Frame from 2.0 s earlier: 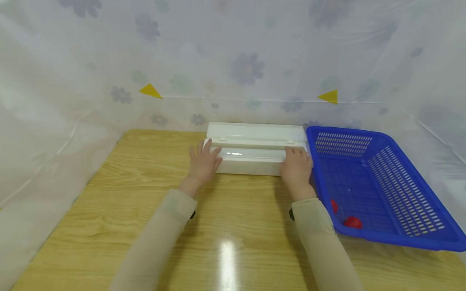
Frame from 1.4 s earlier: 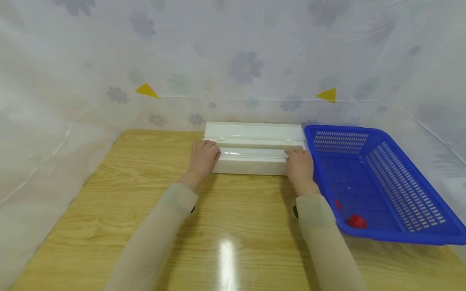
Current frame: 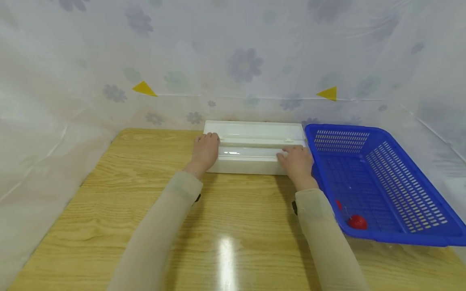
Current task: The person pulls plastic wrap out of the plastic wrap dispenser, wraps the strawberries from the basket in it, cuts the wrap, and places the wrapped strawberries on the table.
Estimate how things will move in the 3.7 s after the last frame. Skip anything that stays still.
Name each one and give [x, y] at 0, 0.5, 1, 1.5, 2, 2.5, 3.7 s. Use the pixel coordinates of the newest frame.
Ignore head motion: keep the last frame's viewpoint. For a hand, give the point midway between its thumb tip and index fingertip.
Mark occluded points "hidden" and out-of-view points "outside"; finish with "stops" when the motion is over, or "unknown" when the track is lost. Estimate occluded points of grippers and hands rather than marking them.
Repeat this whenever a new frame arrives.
clear plastic wrap: [251, 151] [252, 150] [253, 149] [255, 148] [255, 146] [256, 145] [255, 142]
left hand: [220, 143] [221, 138] [220, 137] [219, 136] [218, 135] [217, 134] [212, 130]
right hand: [282, 151] [274, 149] [292, 150] [295, 145] [296, 143] [296, 140] [299, 131]

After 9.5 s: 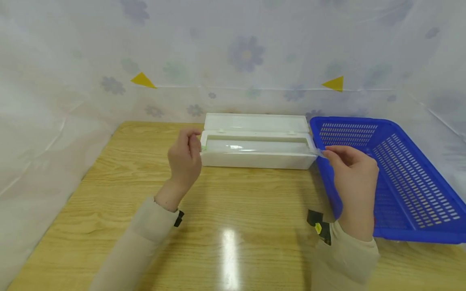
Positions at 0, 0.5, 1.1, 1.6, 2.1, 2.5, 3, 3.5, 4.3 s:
clear plastic wrap: [261, 149] [262, 159] [260, 173] [260, 181] [259, 181] [259, 182] [258, 185] stops
left hand: [198, 133] [207, 155] [213, 192] [216, 206] [216, 209] [216, 212] stops
right hand: [328, 149] [327, 165] [313, 193] [310, 207] [309, 214] [308, 217] [307, 217] [306, 220] [306, 223]

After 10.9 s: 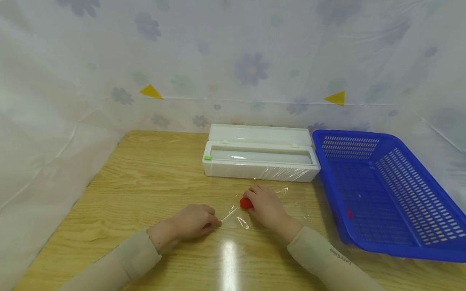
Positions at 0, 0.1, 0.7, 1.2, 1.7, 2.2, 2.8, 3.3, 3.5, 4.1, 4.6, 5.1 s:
clear plastic wrap: [258, 198] [258, 198] [258, 197] [258, 193] [258, 188] [259, 188] [258, 186] [259, 184] stops
red strawberry: [247, 203] [247, 203] [246, 205] [248, 205] [246, 205] [248, 206] [249, 204] [250, 202] [249, 202] [252, 200] stops
left hand: [219, 228] [219, 228] [220, 227] [218, 217] [217, 199] [212, 192] [244, 202] [245, 200] [247, 198] stops
right hand: [249, 204] [249, 204] [250, 206] [242, 210] [245, 206] [246, 204] [249, 199] [249, 196] [247, 196] [252, 194] [260, 193] [256, 201]

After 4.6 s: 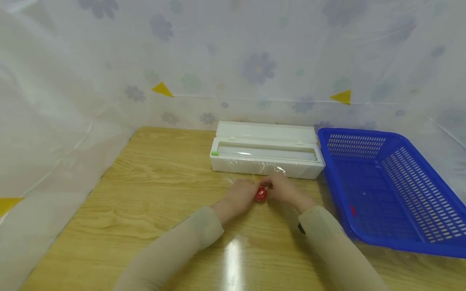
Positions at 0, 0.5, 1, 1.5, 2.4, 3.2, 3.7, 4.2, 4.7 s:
red strawberry: [261, 194] [257, 193] [258, 192] [260, 191] [259, 190] [259, 182] [259, 179] stops
left hand: [258, 191] [255, 191] [253, 191] [254, 192] [253, 190] [253, 182] [248, 177] stops
right hand: [265, 188] [261, 196] [271, 193] [271, 194] [267, 195] [264, 189] [265, 186] [266, 185] [278, 177]

